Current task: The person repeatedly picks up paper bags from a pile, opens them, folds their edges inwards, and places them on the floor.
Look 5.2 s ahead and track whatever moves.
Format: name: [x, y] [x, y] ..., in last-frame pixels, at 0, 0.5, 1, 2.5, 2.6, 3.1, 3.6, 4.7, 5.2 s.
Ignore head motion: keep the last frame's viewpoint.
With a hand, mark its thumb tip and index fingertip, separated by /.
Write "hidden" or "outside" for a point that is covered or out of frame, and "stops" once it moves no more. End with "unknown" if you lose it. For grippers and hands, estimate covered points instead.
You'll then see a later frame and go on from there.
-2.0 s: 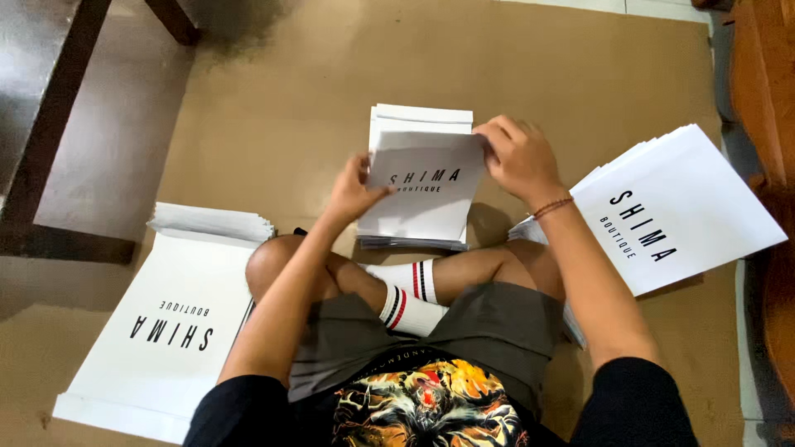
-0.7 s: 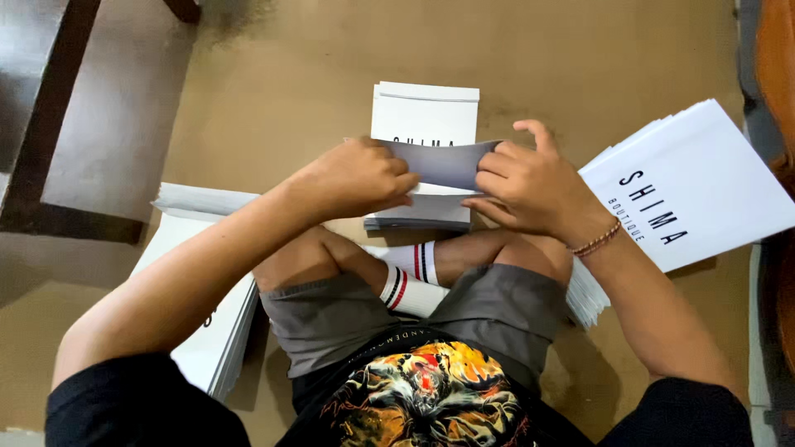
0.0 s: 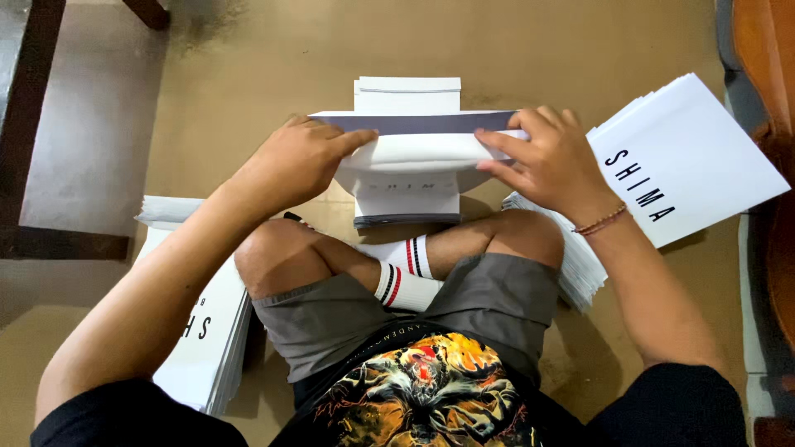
white SHIMA paper bag: [416, 155] [421, 134] [404, 131] [473, 121] [478, 113] [531, 128] [438, 131] [463, 164] [523, 158]
left hand: [346, 152]/[364, 141] [391, 175]/[385, 170] [367, 162]/[371, 149] [457, 160]/[423, 152] [430, 150]/[411, 106] [398, 151]/[396, 152] [374, 148]/[389, 168] [421, 163]/[429, 146] [404, 171]/[394, 172]
right hand: [483, 161]/[484, 138] [403, 170]/[401, 161] [457, 142]/[453, 151] [461, 192]/[501, 186] [475, 169]/[473, 179] [539, 154]/[563, 157] [471, 196]/[490, 125] [451, 178]/[443, 165] [547, 154]/[598, 167]

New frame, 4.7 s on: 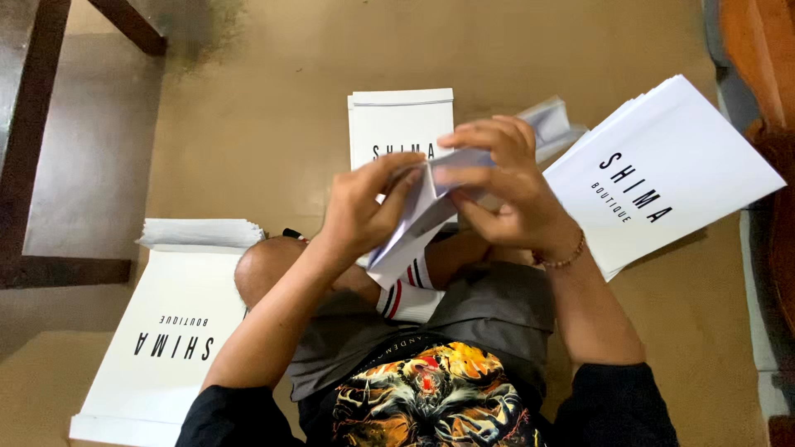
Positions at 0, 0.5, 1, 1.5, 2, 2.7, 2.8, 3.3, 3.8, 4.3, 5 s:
white SHIMA paper bag: [441, 192] [508, 183] [588, 130] [657, 182] [640, 183] stops
white SHIMA paper bag: [400, 139] [400, 139] [400, 139] [400, 139] [403, 151] [382, 196] [385, 199] [395, 206] [400, 216] [383, 196] [386, 174]
left hand: [412, 179]/[419, 162] [394, 190]/[383, 191] [353, 135]/[344, 101] [376, 207]/[349, 189] [349, 201]/[350, 197] [375, 171]/[381, 123] [367, 164]/[387, 146] [367, 181]/[384, 163] [424, 252]/[432, 206] [342, 205]/[352, 191] [370, 201]/[357, 203]
right hand: [442, 193]/[433, 182] [537, 165]/[588, 175] [630, 166]/[669, 151] [648, 235]/[686, 228] [487, 183]/[500, 149] [455, 159]/[440, 138] [455, 171]/[433, 146] [440, 203]/[431, 177] [440, 219]/[459, 200] [477, 179]/[484, 184] [412, 195]/[397, 184]

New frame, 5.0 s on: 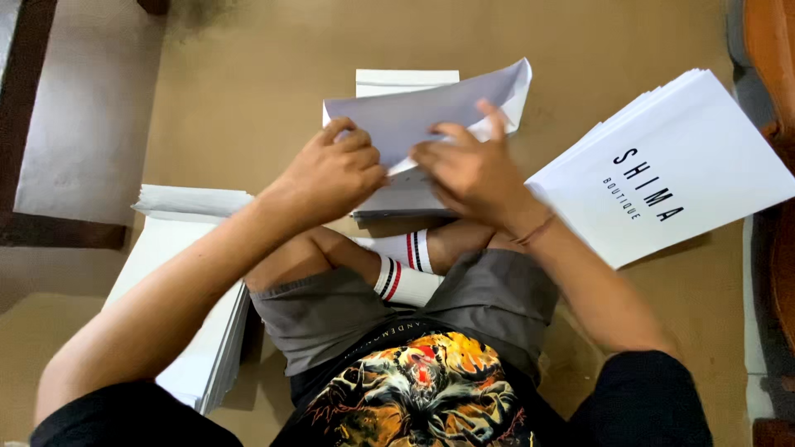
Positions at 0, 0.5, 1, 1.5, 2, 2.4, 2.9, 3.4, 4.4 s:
white SHIMA paper bag: [420, 139] [389, 129] [397, 124] [422, 120] [446, 119] [467, 144] [396, 115] [416, 142] [467, 127]
left hand: [385, 176]/[371, 178] [386, 154]/[397, 156] [400, 125]/[394, 164] [415, 183]/[402, 168] [431, 132]/[408, 96] [422, 147]/[426, 145] [409, 114]/[411, 142] [425, 173]/[422, 139] [447, 144]/[423, 79]
right hand: [429, 173]/[414, 160] [429, 152]/[444, 150] [426, 235]/[443, 173] [450, 173]/[459, 179] [463, 155]/[457, 160] [518, 142]/[540, 156] [451, 173]/[494, 115] [443, 174]/[476, 136] [453, 185]/[463, 185]

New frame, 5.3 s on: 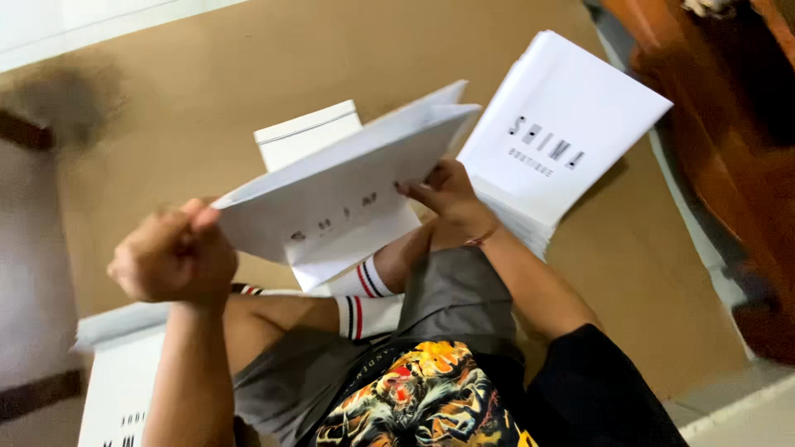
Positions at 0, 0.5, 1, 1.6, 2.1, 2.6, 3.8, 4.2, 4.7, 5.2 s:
white SHIMA paper bag: [348, 199] [570, 126] [547, 141] stops
white SHIMA paper bag: [308, 137] [308, 137] [308, 137] [300, 193] [294, 215] [232, 279] [176, 304] [196, 276] [198, 258] [197, 232]
left hand: [209, 220]/[216, 212] [300, 214]/[278, 201] [301, 242]/[285, 232] [291, 239]/[292, 233] [302, 242]/[275, 212] [282, 207]/[293, 192] [264, 189]/[261, 161] [294, 263]/[271, 229] [243, 223]/[257, 202] [282, 223]/[275, 226]
right hand: [399, 188]/[402, 179] [585, 153]/[626, 134] [576, 193]/[630, 184] [366, 144]/[356, 103] [364, 132]/[345, 115] [358, 190]/[327, 178] [342, 255]/[356, 249] [374, 200]/[398, 179] [376, 191]/[373, 168] [307, 210]/[314, 206]

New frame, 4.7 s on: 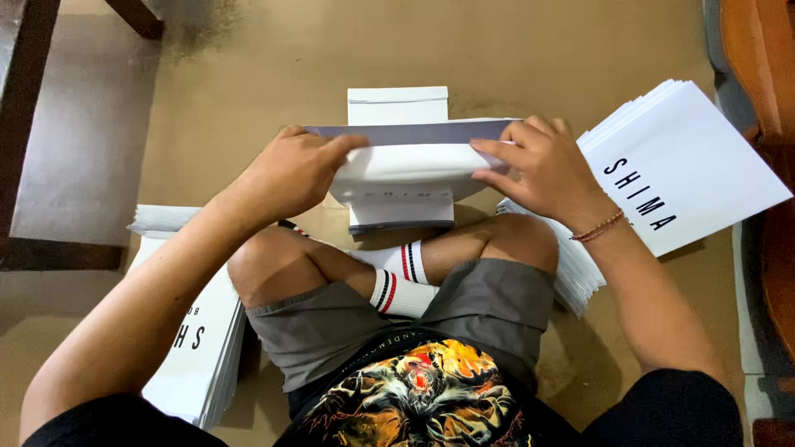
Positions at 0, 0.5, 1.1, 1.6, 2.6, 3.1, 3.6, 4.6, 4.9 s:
white SHIMA paper bag: [410, 164] [408, 143] [387, 116] [428, 148] [497, 140] [432, 132] [427, 154] [461, 177] [478, 178]
left hand: [343, 160]/[361, 146] [373, 174]/[366, 174] [368, 133]/[391, 151] [417, 202]/[412, 173] [447, 175]/[443, 158] [400, 146]/[411, 170] [410, 184]/[417, 167] [400, 163]/[401, 173] [381, 143]/[365, 143]
right hand: [476, 173]/[480, 150] [404, 169]/[409, 168] [444, 172]/[484, 88] [457, 185]/[472, 159] [474, 158]/[497, 164] [469, 202]/[482, 147] [434, 184]/[466, 176] [531, 145]/[541, 149] [545, 165]/[561, 166]

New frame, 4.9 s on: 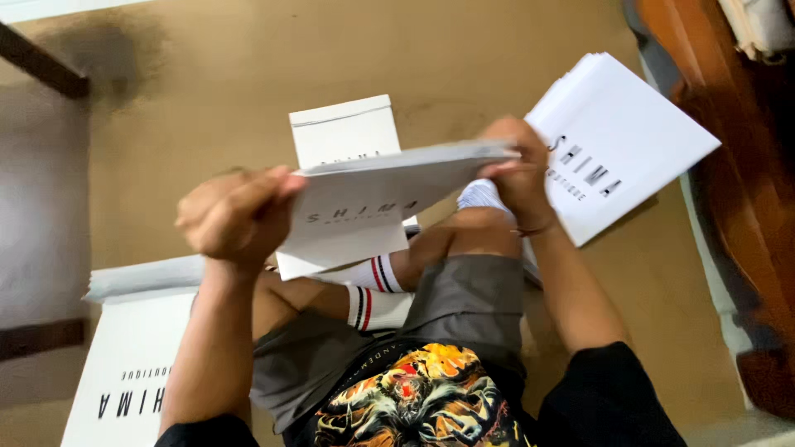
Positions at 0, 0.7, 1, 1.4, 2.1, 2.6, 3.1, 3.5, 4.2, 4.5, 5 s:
white SHIMA paper bag: [379, 205] [622, 148] [593, 155] [571, 157] stops
white SHIMA paper bag: [345, 139] [345, 139] [345, 139] [349, 168] [306, 221] [293, 241] [323, 222] [319, 210] [304, 195] [260, 179] [310, 209]
left hand: [302, 177]/[287, 178] [326, 206]/[311, 197] [325, 229]/[302, 209] [307, 219]/[308, 213] [293, 187]/[308, 165] [298, 195]/[312, 189] [325, 250]/[296, 226] [268, 212]/[279, 184] [301, 214]/[290, 215] [326, 195]/[337, 200] [307, 181]/[323, 208]
right hand: [475, 164]/[491, 161] [620, 188]/[669, 172] [598, 205]/[642, 195] [426, 166]/[430, 124] [381, 170]/[366, 164] [384, 204]/[370, 190] [407, 202]/[430, 185] [437, 169]/[409, 163] [375, 185]/[375, 185] [345, 198]/[353, 194] [370, 259]/[391, 206]

